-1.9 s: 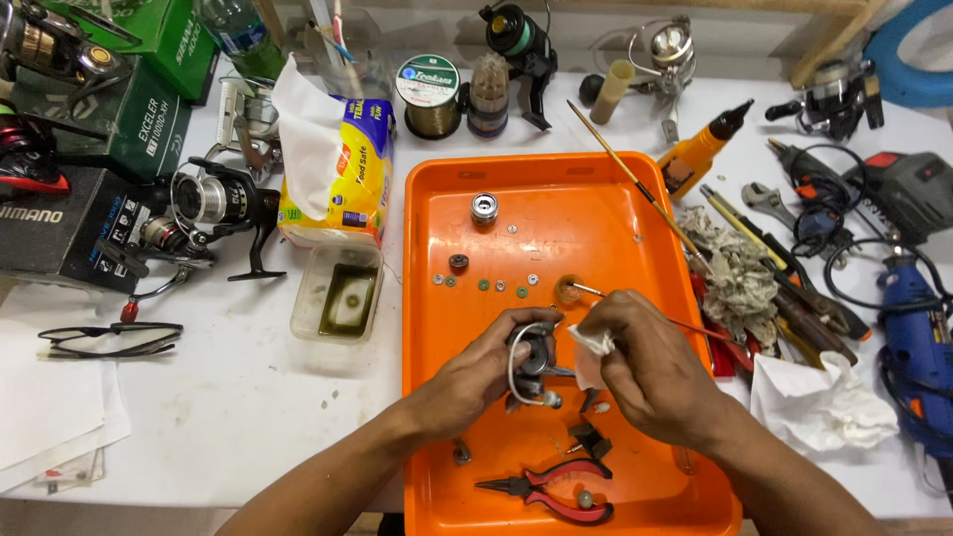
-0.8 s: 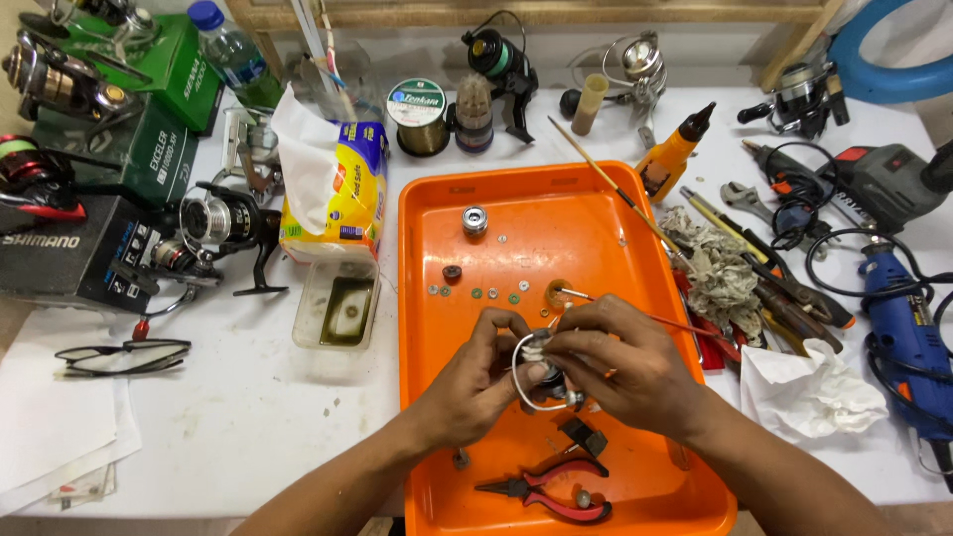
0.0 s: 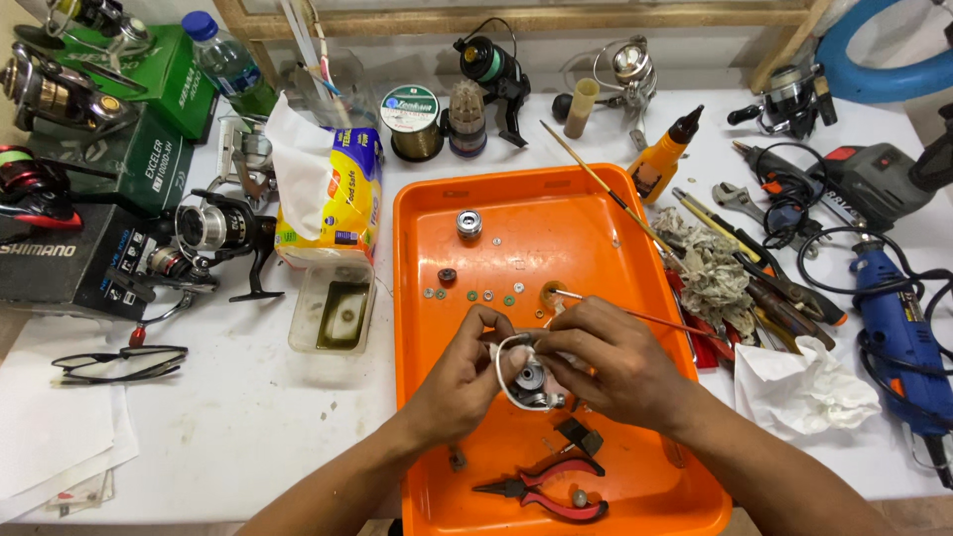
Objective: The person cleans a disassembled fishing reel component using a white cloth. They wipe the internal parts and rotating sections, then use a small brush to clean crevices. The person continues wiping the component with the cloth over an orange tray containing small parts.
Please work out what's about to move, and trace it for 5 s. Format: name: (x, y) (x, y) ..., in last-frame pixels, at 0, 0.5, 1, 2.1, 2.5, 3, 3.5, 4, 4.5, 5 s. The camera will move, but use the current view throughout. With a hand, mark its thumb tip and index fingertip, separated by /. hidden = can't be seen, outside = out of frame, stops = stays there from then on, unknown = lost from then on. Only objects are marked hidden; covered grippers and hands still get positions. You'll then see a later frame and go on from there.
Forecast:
grey fishing reel rotor with silver bail wire: (529, 374) (518, 369) (522, 369) (507, 368) (520, 374) (541, 366) (526, 372) (530, 371) stops
white wiping tissue: (524, 354) (536, 339) (531, 344) (536, 347) (540, 342) (562, 322) (564, 339) (576, 349) (582, 351) (585, 353)
left hand: (522, 352)/(510, 346) (510, 343)/(503, 333) (509, 345)/(511, 323) (495, 342)/(503, 336) (498, 350)/(511, 328) (521, 350)/(531, 326) (523, 361)/(536, 317) (527, 362)/(535, 323) (534, 369)/(540, 329) (533, 368)/(541, 330)
right hand: (539, 356)/(539, 346) (549, 362)/(525, 344) (547, 352)/(537, 338) (535, 360)/(526, 346) (540, 349)/(525, 353) (561, 336)/(548, 339) (554, 342)/(551, 318) (553, 342)/(557, 339) stops

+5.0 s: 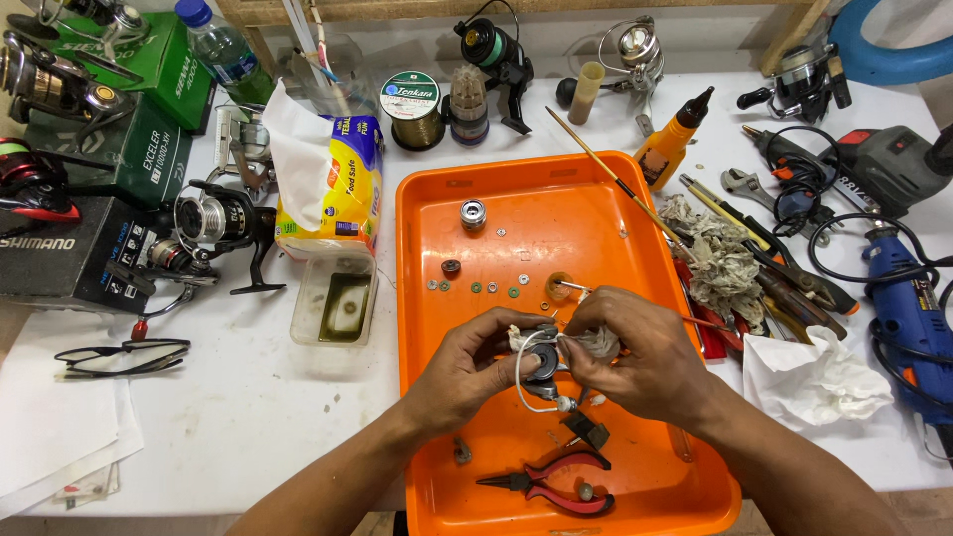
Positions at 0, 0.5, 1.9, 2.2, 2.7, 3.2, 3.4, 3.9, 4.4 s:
grey fishing reel rotor with silver bail wire: (541, 365) (541, 361) (526, 351) (525, 347) (526, 347) (529, 353) (527, 351) (544, 357) (535, 350)
white wiping tissue: (590, 344) (583, 341) (562, 305) (563, 321) (560, 340) (562, 341) (573, 326) (577, 339) (565, 342)
left hand: (537, 360)/(544, 321) (539, 362)/(540, 315) (514, 329)/(531, 304) (507, 316)/(525, 301) (507, 322)/(525, 303) (525, 349)/(533, 310) (524, 351)/(529, 310) (546, 377)/(537, 323) (550, 382)/(527, 316)
right hand: (564, 336)/(565, 333) (565, 335)/(556, 328) (551, 334)/(527, 331) (554, 334)/(532, 325) (558, 324)/(537, 321) (576, 323)/(556, 326) (591, 311)/(575, 310) (556, 339)/(554, 327) (550, 338)/(544, 333)

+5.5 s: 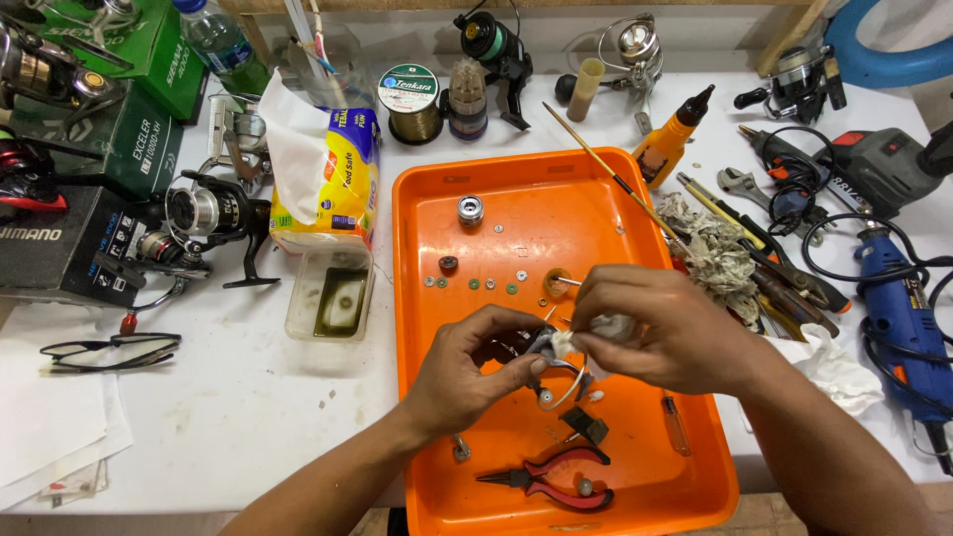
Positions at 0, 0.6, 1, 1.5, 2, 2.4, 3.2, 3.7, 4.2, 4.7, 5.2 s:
grey fishing reel rotor with silver bail wire: (548, 362) (546, 372) (544, 367) (541, 360) (540, 360) (540, 362) (546, 361) (512, 339) (509, 338) (506, 350) (517, 357)
white wiping tissue: (590, 337) (579, 359) (595, 364) (574, 348) (581, 353) (575, 360) (553, 334) (602, 268) (569, 328) (564, 350) (564, 350)
left hand: (544, 366)/(540, 324) (545, 372)/(545, 327) (546, 373)/(531, 314) (543, 362)/(520, 312) (538, 357)/(515, 287) (545, 367)/(525, 284) (539, 358)/(518, 281) (494, 324)/(524, 284) (479, 332)/(510, 278) (484, 323)/(517, 301) (500, 336)/(517, 314)
right hand: (577, 338)/(579, 334) (567, 356)/(565, 351) (571, 355)/(570, 347) (554, 336)/(564, 336) (548, 340)/(561, 326) (540, 351)/(560, 333) (522, 328)/(549, 313) (583, 231)/(580, 229) (566, 299)/(566, 283) (548, 333)/(550, 306) (540, 335)/(546, 336)

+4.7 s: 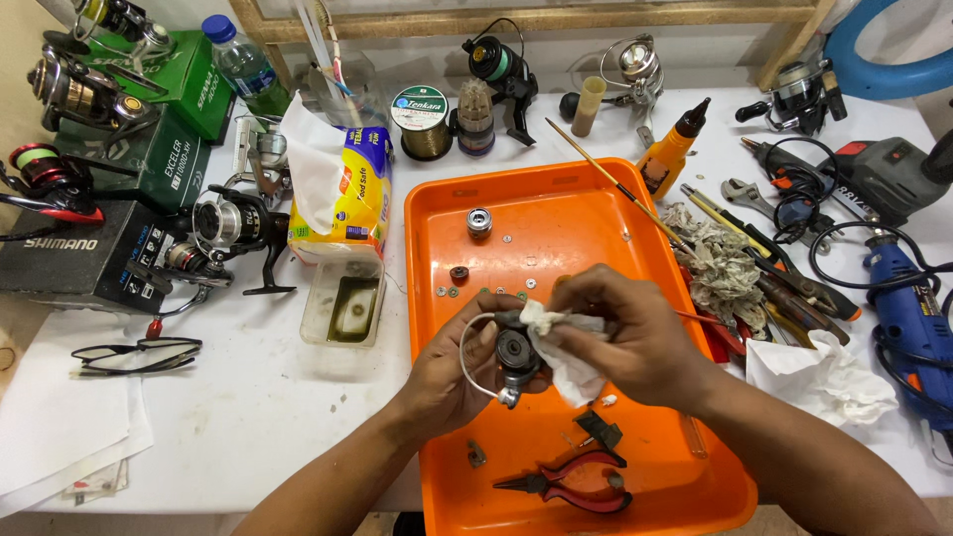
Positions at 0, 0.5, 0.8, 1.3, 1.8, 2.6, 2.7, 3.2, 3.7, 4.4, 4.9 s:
grey fishing reel rotor with silver bail wire: (511, 351) (522, 358) (520, 357) (526, 363) (515, 338) (507, 328) (507, 329) (499, 324) (513, 343) (523, 343) (507, 320)
white wiping tissue: (566, 348) (567, 351) (576, 350) (577, 360) (563, 334) (541, 337) (541, 340) (561, 331) (539, 361) (546, 354) (527, 344)
left hand: (490, 325)/(521, 305) (505, 337)/(522, 317) (499, 341)/(514, 314) (514, 346)/(524, 314) (500, 338)/(500, 294) (488, 320)/(481, 290) (491, 323)/(483, 293) (480, 311)/(487, 282) (505, 337)/(515, 293) (508, 323)/(490, 312) (490, 312)/(488, 317)
right hand: (550, 332)/(552, 307) (543, 336)/(550, 337) (557, 335)/(545, 321) (564, 347)/(566, 306) (553, 315)/(546, 310) (532, 335)/(524, 312) (535, 337)/(529, 318) (557, 311)/(543, 296) (555, 341)/(535, 345) (552, 350)/(543, 348) (543, 375)/(507, 336)

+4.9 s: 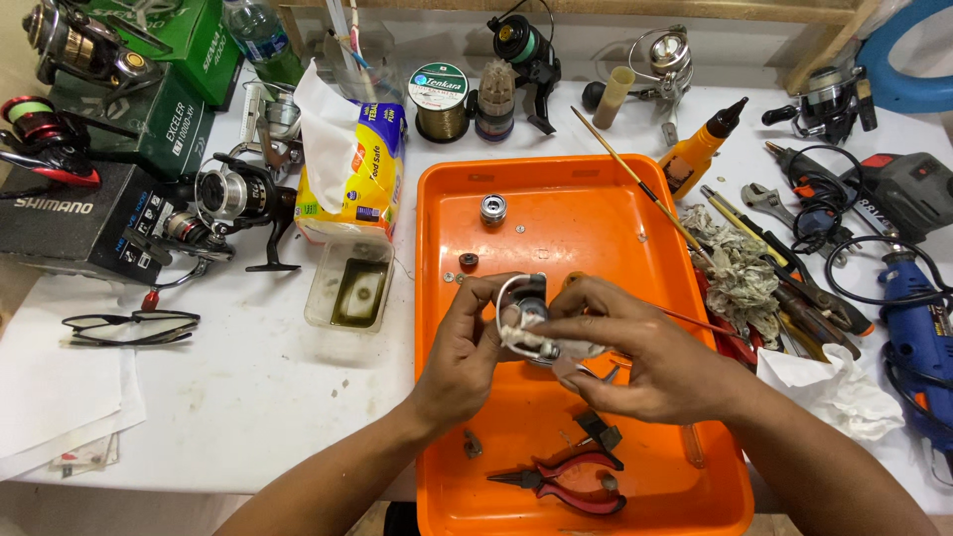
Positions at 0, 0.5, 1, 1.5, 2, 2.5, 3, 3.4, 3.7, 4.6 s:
grey fishing reel rotor with silver bail wire: (526, 316) (534, 309) (525, 315) (525, 318) (519, 314) (532, 330) (545, 320) (534, 315) (531, 314) (533, 307)
white wiping tissue: (548, 342) (561, 328) (538, 334) (530, 337) (534, 329) (533, 349) (555, 344) (555, 339) (552, 335) (578, 326)
left hand: (508, 306)/(506, 311) (528, 336)/(528, 327) (517, 341)/(504, 336) (516, 358)/(502, 335) (530, 340)/(505, 332) (545, 354)/(551, 340) (551, 358)/(543, 337) (537, 344)/(528, 339) (523, 337)/(510, 331) (530, 321)/(516, 313)
right hand: (562, 375)/(528, 333) (554, 341)/(548, 303) (553, 335)/(539, 327) (563, 332)/(548, 335) (533, 355)/(541, 326) (541, 353)/(537, 344) (562, 343)/(556, 329) (557, 340)/(553, 325) (558, 337)/(556, 324) (559, 329)/(562, 317)

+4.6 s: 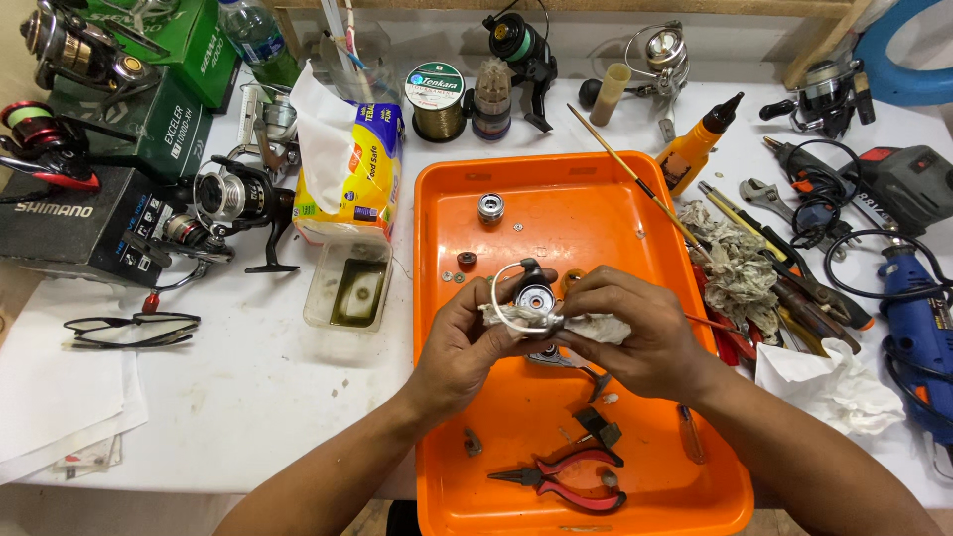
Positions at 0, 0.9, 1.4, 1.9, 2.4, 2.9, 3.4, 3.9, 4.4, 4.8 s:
grey fishing reel rotor with silver bail wire: (530, 304) (536, 313) (550, 322) (569, 361) (563, 341) (545, 316) (527, 309) (528, 312) (535, 314) (541, 311)
white wiping tissue: (575, 323) (586, 329) (581, 334) (585, 362) (589, 345) (580, 323) (561, 328) (557, 328) (565, 331) (580, 326)
left hand: (527, 318)/(513, 310) (525, 328)/(515, 318) (543, 361)/(531, 318) (550, 380)/(553, 325) (549, 362)/(556, 311) (539, 344)/(533, 300) (541, 353)/(498, 310) (547, 349)/(503, 311) (531, 331)/(525, 330) (534, 333)/(514, 333)
right hand: (556, 326)/(559, 314) (570, 341)/(566, 323) (599, 349)/(570, 338) (587, 369)/(555, 357) (585, 352)/(567, 346) (563, 333)/(564, 314) (545, 335)/(552, 317) (535, 343)/(557, 320) (533, 345)/(558, 309) (544, 333)/(570, 292)

